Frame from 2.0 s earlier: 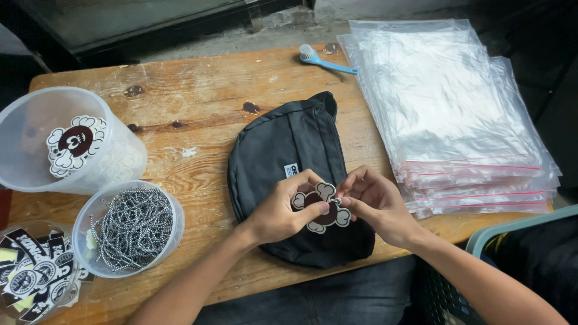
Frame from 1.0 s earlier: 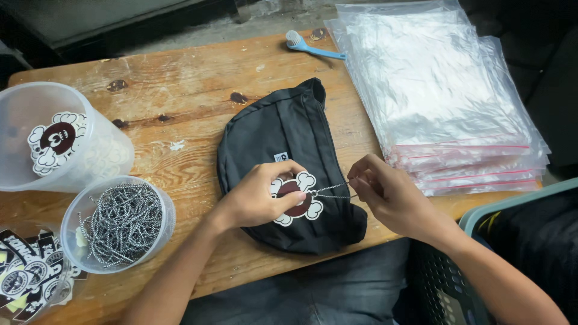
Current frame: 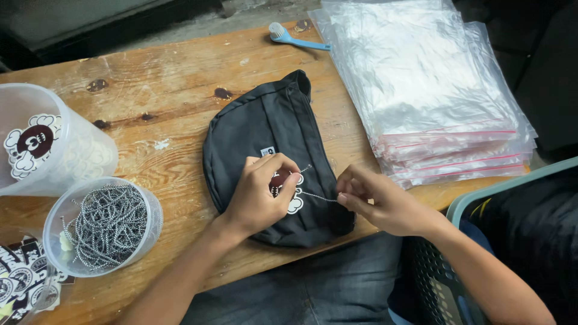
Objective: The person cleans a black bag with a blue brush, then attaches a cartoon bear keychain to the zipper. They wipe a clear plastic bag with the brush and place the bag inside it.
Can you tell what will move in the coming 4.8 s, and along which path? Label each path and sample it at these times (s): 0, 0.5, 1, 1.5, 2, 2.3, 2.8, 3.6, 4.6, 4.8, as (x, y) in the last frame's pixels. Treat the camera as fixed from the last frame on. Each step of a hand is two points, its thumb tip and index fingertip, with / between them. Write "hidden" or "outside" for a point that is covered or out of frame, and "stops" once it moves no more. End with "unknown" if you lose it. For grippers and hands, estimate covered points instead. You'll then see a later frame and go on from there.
silver ball chain: (312, 194) (310, 201) (298, 171) stops
left hand: (298, 176)/(298, 179) (293, 176)/(297, 178) (329, 207)/(341, 184) (333, 196)/(332, 197) (339, 207)/(347, 205) (339, 210)/(348, 205) (338, 209)/(341, 207) (334, 200)/(337, 200) (336, 202)/(343, 203) (337, 202)/(342, 205)
right hand: (343, 196)/(341, 193) (350, 209)/(343, 218) (339, 203)/(334, 193) (349, 191)/(356, 176) (353, 208)/(352, 202) (354, 217)/(355, 215) (346, 221)/(341, 212) (346, 206)/(355, 209) (354, 204)/(362, 208) (351, 201)/(359, 205)

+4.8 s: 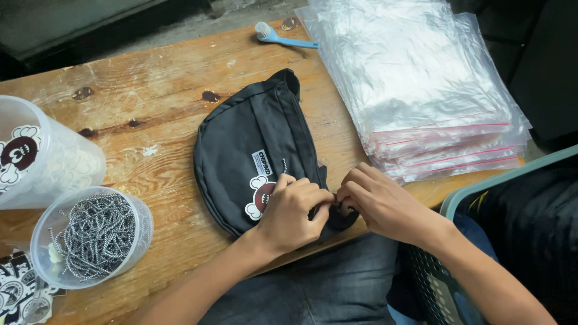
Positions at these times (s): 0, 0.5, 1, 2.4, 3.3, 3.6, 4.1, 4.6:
cartoon skull keychain tag: (266, 197) (266, 197) (266, 197) (266, 197) (266, 197) (276, 197) (281, 198) (303, 203)
silver ball chain: (284, 168) (285, 166) (285, 166) (283, 166) (283, 166) (313, 201) (315, 200) (321, 195)
left hand: (327, 202)/(332, 205) (327, 200)/(335, 203) (330, 197)/(332, 203) (330, 201)/(338, 199) (334, 200)/(338, 200) (277, 171)/(302, 161) (279, 179)/(277, 178) (301, 192)/(299, 191)
right hand: (341, 200)/(350, 204) (338, 197)/(345, 197) (337, 196)/(344, 197) (338, 196)/(342, 197) (343, 204)/(348, 205) (347, 201)/(348, 203) (339, 191)/(337, 195) (328, 185)/(320, 170)

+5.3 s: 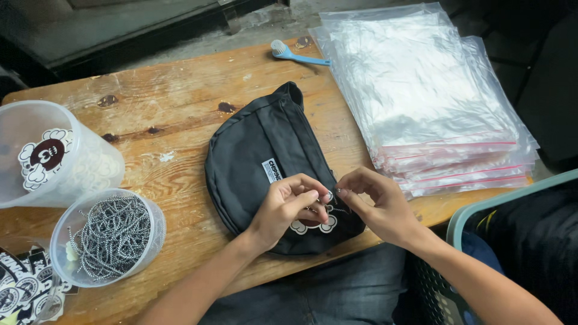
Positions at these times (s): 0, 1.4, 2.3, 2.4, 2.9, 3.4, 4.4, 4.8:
left hand: (320, 190)/(326, 192) (323, 200)/(329, 207) (323, 201)/(330, 200) (322, 200)/(328, 201) (326, 203)/(331, 205) (325, 201)/(326, 205) (327, 205)/(327, 211) (326, 199)/(329, 205)
right hand: (338, 192)/(334, 187) (330, 201)/(323, 200) (332, 200)/(332, 201) (334, 198)/(332, 199) (334, 202)/(338, 208) (336, 194)/(337, 203) (335, 204)/(329, 206) (331, 204)/(330, 204)

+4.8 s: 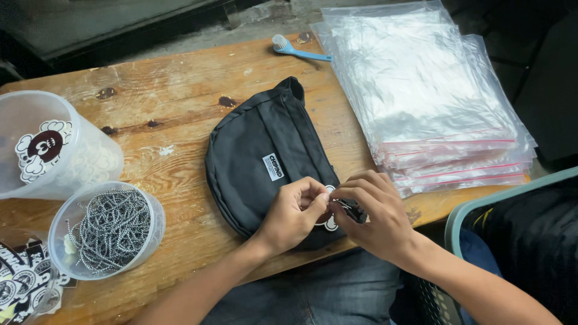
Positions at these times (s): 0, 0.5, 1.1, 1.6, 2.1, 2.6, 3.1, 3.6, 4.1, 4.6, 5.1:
black fabric bag: (273, 164) (273, 164) (273, 164) (273, 164) (273, 164) (273, 164) (266, 169) (319, 179) outside (526, 309) (518, 294)
cartoon skull keychain tag: (322, 210) (324, 210) (326, 209) (327, 209) (328, 207) (284, 199) (284, 199) (282, 199) (534, 252) (501, 274) (493, 271)
silver ball chain: (339, 202) (334, 198) (336, 194) (335, 198) (336, 199) (309, 201) (311, 203) (287, 245) (498, 251) (482, 260) (488, 256)
left hand: (328, 194)/(330, 199) (328, 193)/(330, 197) (329, 190)/(332, 190) (329, 192)/(330, 195) (328, 191)/(333, 196) (311, 231)/(312, 227) (290, 240)/(305, 251) (237, 233)/(221, 254) (545, 206)/(533, 204) (520, 241)/(513, 230) (390, 155)/(392, 142)
right hand: (334, 198)/(333, 198) (335, 195)/(334, 197) (344, 193)/(341, 189) (346, 190)/(341, 194) (345, 192)/(343, 198) (308, 216)/(305, 189) (249, 106)/(242, 76) (388, 138)/(404, 149) outside outside (441, 168)/(436, 125)

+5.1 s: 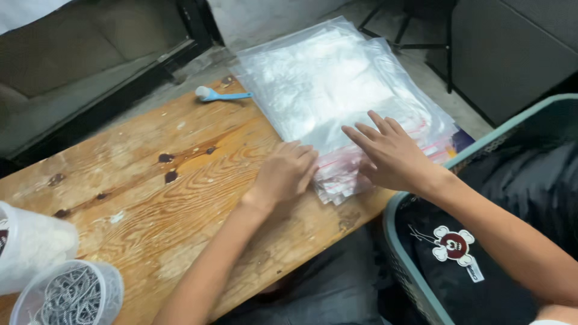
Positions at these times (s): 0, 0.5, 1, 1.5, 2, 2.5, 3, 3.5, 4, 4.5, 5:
blue brush: (220, 96) (220, 96) (214, 100) (203, 149) (204, 199) (218, 226) (195, 129) (250, 242) (214, 141) (230, 138) (244, 264)
clear plastic zip bag: (321, 108) (251, 163) (215, 200) (213, 199) (214, 198) (207, 202) (214, 202) (210, 201) (215, 204) stops
left hand: (316, 166)/(317, 154) (235, 238)/(233, 237) (201, 294)/(207, 269) (215, 287)/(172, 244) (219, 289)/(172, 244) (215, 291)/(162, 251) (214, 295)/(178, 250) (214, 296)/(178, 249) (212, 299)/(183, 250) (214, 286)/(184, 248) (211, 287)/(184, 248)
right hand: (363, 165)/(347, 130) (293, 223)/(275, 211) (226, 109)/(225, 106) (211, 149)/(209, 144) (206, 198)/(204, 195) (224, 227)/(218, 225) (196, 131)/(198, 132) (260, 245)/(253, 239) (217, 142)/(218, 143) (233, 139)/(233, 143) (251, 267)/(245, 261)

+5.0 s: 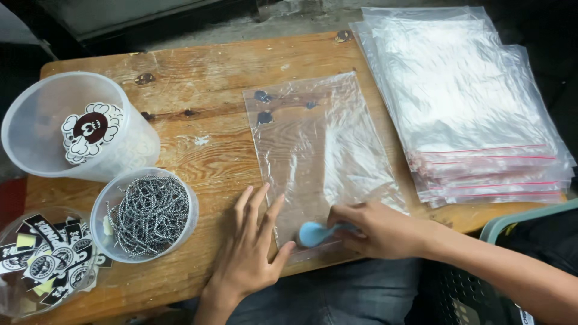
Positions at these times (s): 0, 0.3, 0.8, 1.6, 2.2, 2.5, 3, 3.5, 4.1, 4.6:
blue brush: (326, 232) (361, 77) (339, 172) (381, 136) (362, 209) (411, 211) (426, 219) (317, 255) (274, 84) (322, 159)
left hand: (294, 244)/(283, 196) (294, 245)/(284, 201) (295, 245)/(285, 201) (294, 247)/(292, 216) (294, 249)/(296, 218) (295, 250)/(298, 219) (297, 250)/(300, 218) (279, 250)/(287, 203) (289, 255)/(284, 201) (292, 255)/(281, 198)
right hand: (338, 238)/(333, 229) (368, 84)/(371, 79) (351, 187)/(353, 180) (388, 150)/(390, 145) (375, 227)/(373, 224) (419, 223)/(420, 222) (434, 234)/(437, 231) (329, 261)/(324, 253) (283, 84)/(284, 87) (336, 162)/(339, 163)

